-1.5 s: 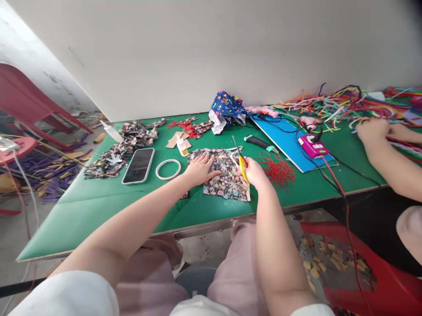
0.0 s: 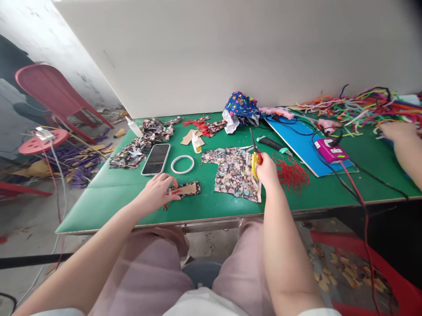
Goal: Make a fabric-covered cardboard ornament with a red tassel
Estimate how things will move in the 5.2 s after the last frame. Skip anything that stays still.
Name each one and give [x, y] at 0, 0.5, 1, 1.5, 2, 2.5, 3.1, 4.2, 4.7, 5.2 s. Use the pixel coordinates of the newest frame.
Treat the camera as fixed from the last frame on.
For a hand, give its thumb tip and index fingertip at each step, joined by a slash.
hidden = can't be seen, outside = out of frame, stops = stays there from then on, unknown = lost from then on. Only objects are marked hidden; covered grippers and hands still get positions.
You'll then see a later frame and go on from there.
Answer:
scissors with yellow and red handles: [255, 155] [239, 166] [245, 169] [245, 173] [247, 172] [244, 175] [242, 176] [242, 176] [276, 185] [262, 197]
cardboard ornament with red tassel: [185, 190] [219, 181] [229, 184] [231, 186] [232, 186] [231, 187] [231, 188] [231, 188] [230, 188] [224, 189]
left hand: [181, 195]/[175, 188] [215, 183]/[213, 176] [217, 182]/[216, 177] [216, 180]/[218, 177] [217, 181]/[219, 181] [217, 184]/[218, 185] [217, 184]/[218, 185] [214, 187]/[216, 186] [236, 201]/[241, 189] [246, 226]/[246, 196]
right hand: [256, 161]/[255, 160] [230, 175]/[237, 171] [239, 178]/[243, 174] [243, 182]/[243, 177] [243, 182]/[245, 178] [243, 183]/[247, 180] [244, 183]/[248, 181] [246, 184]/[248, 182] [275, 189]/[264, 191] [250, 199]/[256, 196]

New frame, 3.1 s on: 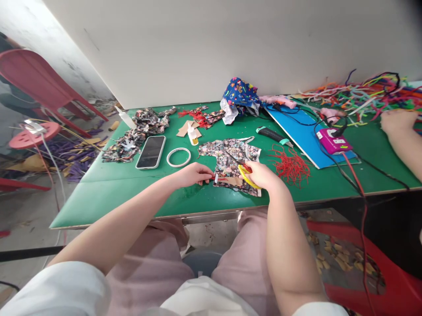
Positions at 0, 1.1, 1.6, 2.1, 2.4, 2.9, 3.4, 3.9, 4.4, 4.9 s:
scissors with yellow and red handles: [241, 169] [241, 168] [275, 178] [260, 190] [256, 191] [256, 196] [255, 228] [246, 219] [248, 222] [247, 219]
left hand: [214, 177]/[215, 178] [211, 180]/[213, 179] [234, 194]/[239, 182] [244, 219]/[244, 189] [242, 216]/[242, 184] [239, 216]/[240, 184] unknown
right hand: [242, 176]/[246, 174] [244, 176]/[246, 174] [274, 182]/[262, 184] [248, 192]/[254, 189] [249, 196]/[257, 197] [249, 200]/[259, 198] [259, 229]/[248, 239] [246, 220]/[236, 227] [249, 225]/[238, 229] [246, 219]/[238, 225]

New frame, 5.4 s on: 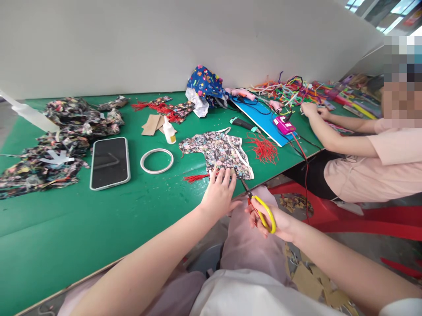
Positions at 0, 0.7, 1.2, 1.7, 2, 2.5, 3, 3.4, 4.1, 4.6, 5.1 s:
right hand: [252, 199]/[246, 210] [251, 197]/[248, 210] [254, 200]/[250, 214] [250, 198]/[245, 208] [247, 197]/[244, 209] [248, 196]/[247, 209] [248, 197]/[247, 210] [246, 197]/[247, 211] [242, 199]/[244, 208] [243, 196]/[247, 208] [245, 195]/[245, 209]

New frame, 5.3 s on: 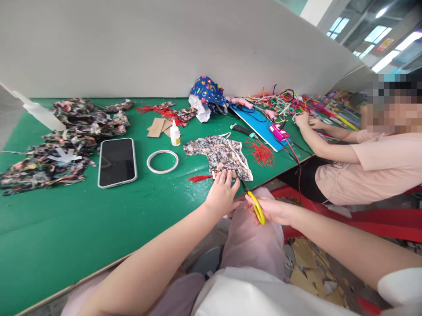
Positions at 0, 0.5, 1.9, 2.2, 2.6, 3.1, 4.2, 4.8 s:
right hand: [246, 194]/[246, 207] [243, 200]/[245, 205] [245, 196]/[246, 204] [244, 195]/[245, 204] [248, 193]/[244, 203] [247, 190]/[247, 204] [247, 188]/[247, 200] [247, 184]/[247, 200]

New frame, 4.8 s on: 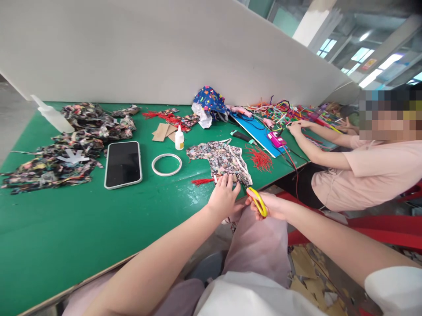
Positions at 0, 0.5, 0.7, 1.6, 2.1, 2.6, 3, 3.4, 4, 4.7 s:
scissors with yellow and red handles: [250, 191] [250, 189] [250, 189] [253, 187] [252, 186] [252, 186] [253, 186] [257, 187] [255, 182] [257, 182]
right hand: [248, 187]/[248, 203] [246, 186]/[247, 201] [246, 187]/[247, 202] [250, 180]/[252, 201] [248, 179]/[250, 200] [246, 182]/[253, 202] [246, 184]/[256, 202] [255, 178]/[255, 205] [250, 177]/[256, 198] [254, 176]/[261, 200]

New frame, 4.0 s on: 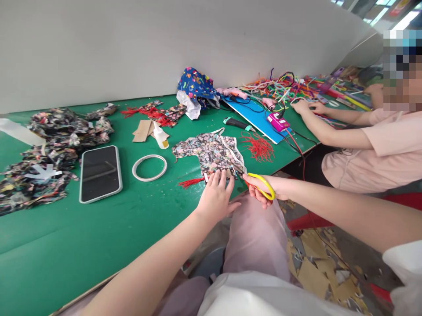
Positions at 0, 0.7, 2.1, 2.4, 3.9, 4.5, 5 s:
scissors with yellow and red handles: [250, 178] [253, 178] [249, 166] [249, 164] [247, 165] stops
right hand: [244, 173]/[252, 196] [249, 171]/[259, 197] [257, 167]/[253, 164] [257, 164]/[255, 163] [252, 166]/[256, 162] [250, 178]/[250, 163] [250, 169]/[251, 163]

